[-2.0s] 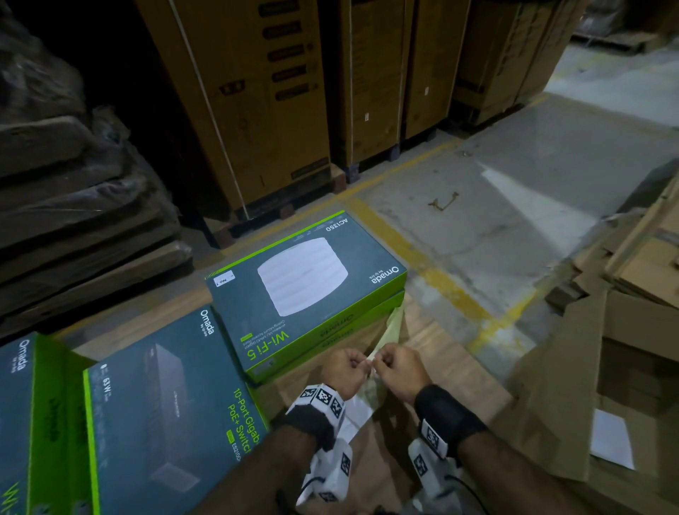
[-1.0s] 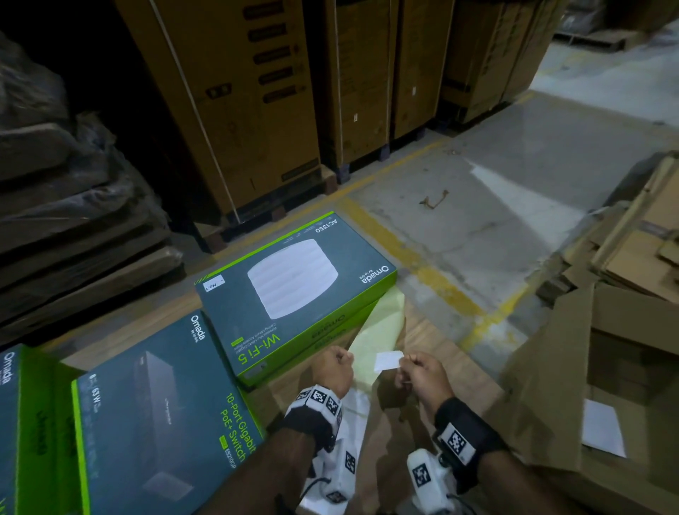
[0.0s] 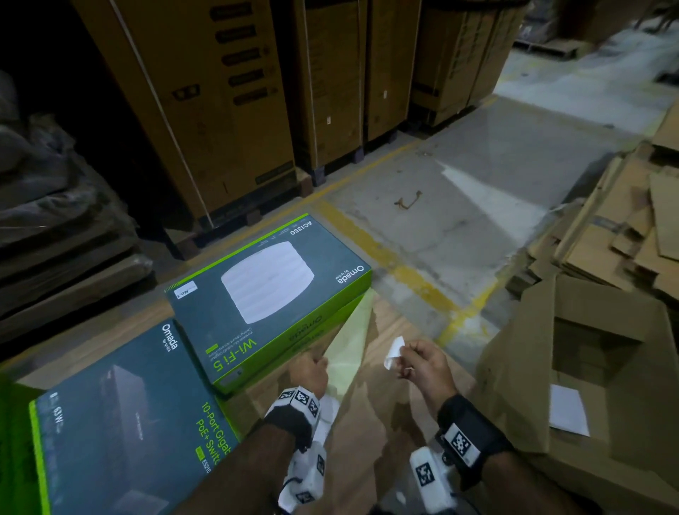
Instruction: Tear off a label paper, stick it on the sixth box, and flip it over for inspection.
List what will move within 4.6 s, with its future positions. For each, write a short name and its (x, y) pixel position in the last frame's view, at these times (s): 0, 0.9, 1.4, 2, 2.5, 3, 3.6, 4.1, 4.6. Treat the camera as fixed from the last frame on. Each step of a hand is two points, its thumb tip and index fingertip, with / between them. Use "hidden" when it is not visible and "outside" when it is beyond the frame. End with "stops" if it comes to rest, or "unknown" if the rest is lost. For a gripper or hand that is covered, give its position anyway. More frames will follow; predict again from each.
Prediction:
teal Omada PoE switch box: (129, 427) (129, 427) (129, 427) (129, 427) (129, 427) (131, 446) (87, 474) outside outside
small white label: (394, 353) (271, 394) (203, 452) (172, 465) (170, 475) (215, 445) (182, 453) (74, 409) (56, 345)
strip of labels on yellow backing paper: (333, 391) (295, 434) stops
left hand: (324, 357)/(320, 362) (269, 388)/(262, 381) (193, 432)/(197, 424) (167, 452)/(149, 445) (151, 465)/(136, 464) outside outside outside outside
right hand: (401, 351)/(402, 358) (278, 400)/(274, 366) (204, 482)/(191, 421) (164, 464)/(179, 456) (181, 470)/(160, 464) (219, 463)/(209, 432) (186, 463)/(171, 438) (40, 432)/(66, 366) (55, 355)/(32, 321)

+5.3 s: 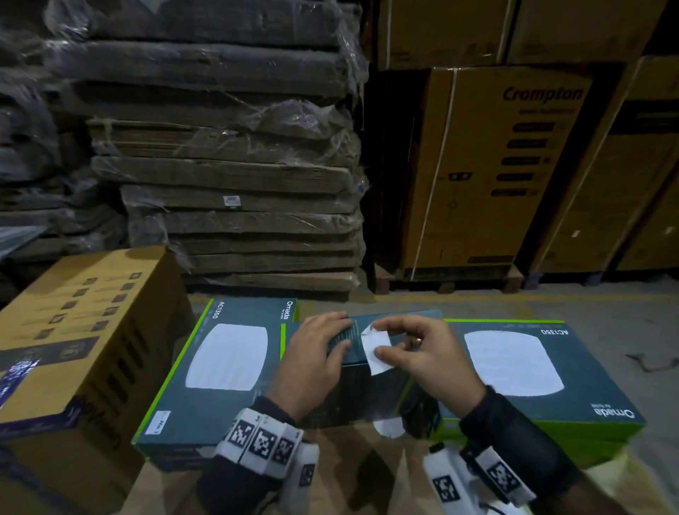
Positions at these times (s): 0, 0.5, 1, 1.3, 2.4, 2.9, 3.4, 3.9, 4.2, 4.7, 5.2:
teal Omada PoE switch box: (366, 377) (378, 378) (378, 378) (378, 378) (378, 378) (378, 378) (378, 378) (385, 358) (380, 359) (380, 363) (375, 374)
small white label: (376, 349) (371, 357) (373, 362) (374, 361) (370, 365) (370, 367) (371, 366) (370, 362) stops
left hand: (349, 338)/(355, 317) (368, 346)/(368, 320) (362, 335)/(365, 338) (364, 335)/(364, 341) (367, 336)/(361, 344) (368, 335)/(360, 345) (368, 335)/(360, 345) (370, 333)/(355, 310) (366, 333)/(352, 310) stops
right hand: (375, 351)/(373, 327) (368, 364)/(371, 333) (373, 371)/(390, 349) (368, 374)/(389, 354) (371, 378)/(399, 357) (373, 377)/(410, 360) (373, 376)/(408, 363) (373, 372)/(405, 359) (375, 376)/(406, 369) (361, 376)/(395, 356) (362, 375)/(388, 345)

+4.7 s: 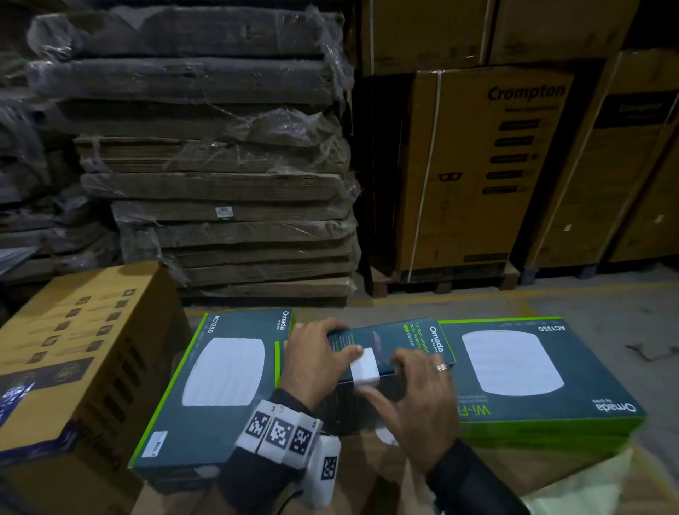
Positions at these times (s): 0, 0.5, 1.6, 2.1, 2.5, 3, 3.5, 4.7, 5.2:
teal Omada PoE switch box: (369, 377) (366, 387) (365, 396) (366, 398) (362, 401) (365, 407) (368, 410) (322, 366) (211, 366)
small white label: (365, 367) (365, 368) (366, 373) (365, 371) (365, 379) (366, 381) (367, 384) (328, 378) (225, 385)
left hand: (360, 342)/(347, 320) (361, 344)/(347, 323) (361, 347)/(349, 325) (359, 346)/(349, 326) (345, 342)/(349, 326) (352, 348)/(350, 326) (364, 399)/(348, 337) (274, 396)/(266, 333) (176, 405)/(148, 346)
right hand: (357, 386)/(391, 364) (359, 384)/(384, 353) (363, 388)/(393, 359) (357, 386)/(393, 364) (353, 367)/(389, 356) (376, 374)/(391, 355) (381, 406)/(388, 326) (391, 386)/(395, 310) (290, 389)/(297, 328)

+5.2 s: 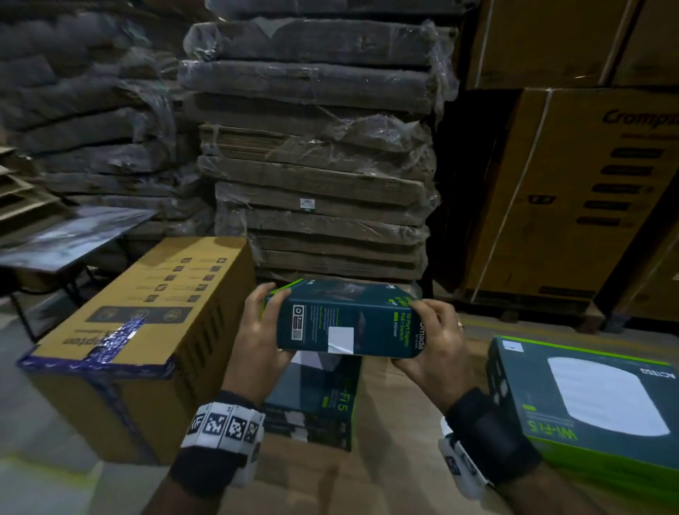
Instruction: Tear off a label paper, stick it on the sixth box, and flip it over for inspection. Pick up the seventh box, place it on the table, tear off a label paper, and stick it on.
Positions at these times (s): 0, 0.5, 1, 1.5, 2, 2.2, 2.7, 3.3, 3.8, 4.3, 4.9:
teal Omada PoE switch box: (348, 316) (319, 322) (320, 329) (314, 334) (313, 338) (312, 338) stops
teal Omada Wi-Fi 5 box: (599, 401) (599, 401) (599, 401) (599, 401) (599, 401) (599, 401) (599, 401) (599, 401) (599, 401) (591, 404) (582, 405)
small white label: (341, 340) (307, 355) (305, 376) (294, 394) (292, 400) stops
left hand: (297, 348)/(288, 294) (266, 358)/(255, 309) (276, 380)/(251, 322) (247, 355)/(249, 337) (247, 362)/(248, 345) (247, 362)/(248, 346) (247, 364)/(249, 347) (304, 353)/(297, 325) (465, 369)/(465, 347) (541, 411)/(519, 382) (544, 417)/(534, 421)
right hand: (391, 359)/(410, 305) (354, 372)/(368, 322) (337, 387)/(377, 338) (347, 402)/(365, 358) (345, 410)/(362, 373) (344, 409)/(361, 375) (344, 411)/(362, 379) (388, 393)/(393, 356) (513, 393)/(526, 370) outside outside

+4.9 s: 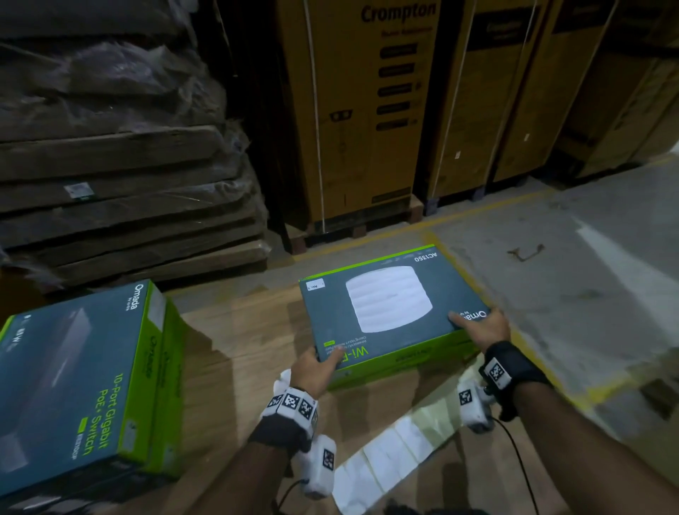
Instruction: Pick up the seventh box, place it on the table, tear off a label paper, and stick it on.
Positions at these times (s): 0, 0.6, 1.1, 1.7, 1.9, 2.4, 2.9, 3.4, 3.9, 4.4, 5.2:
teal Omada Wi-Fi 5 box: (389, 304) (391, 307) (383, 297) (370, 307) (372, 307) (361, 304) (322, 315) (285, 317) (240, 330) (246, 353) (257, 380)
left hand: (341, 346)/(336, 352) (332, 349)/(326, 348) (324, 362)/(304, 307) (280, 347)/(259, 296) (269, 352)/(256, 301) (259, 350)/(246, 300) (330, 350)/(326, 289) (227, 380)/(191, 312) (178, 386)/(155, 358) (121, 399)/(141, 361) (200, 497)/(192, 453)
right hand: (445, 317)/(472, 315) (450, 321)/(475, 323) (462, 289)/(474, 279) (450, 332)/(460, 280) (449, 327)/(461, 280) (446, 330)/(457, 276) (369, 344)/(378, 277) (344, 315)/(377, 237) (277, 330)/(298, 268) (286, 364)/(309, 302) (298, 471)/(309, 421)

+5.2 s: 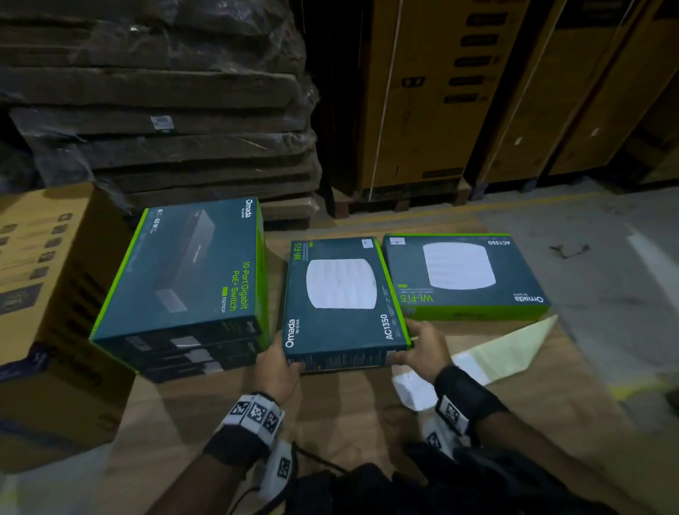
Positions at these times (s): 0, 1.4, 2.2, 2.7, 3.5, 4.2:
strip of labels on yellow backing paper: (475, 364) (475, 364) (471, 371) stops
left hand: (300, 370)/(292, 338) (453, 345)/(449, 331) (459, 377)/(449, 350) (461, 374)/(453, 351) (457, 352)/(456, 358) (467, 358)/(460, 364)
right hand: (382, 365)/(387, 333) (501, 358)/(495, 346) (472, 359)/(463, 349) (476, 380)/(473, 371) (470, 369)/(474, 369) (476, 363)/(478, 368)

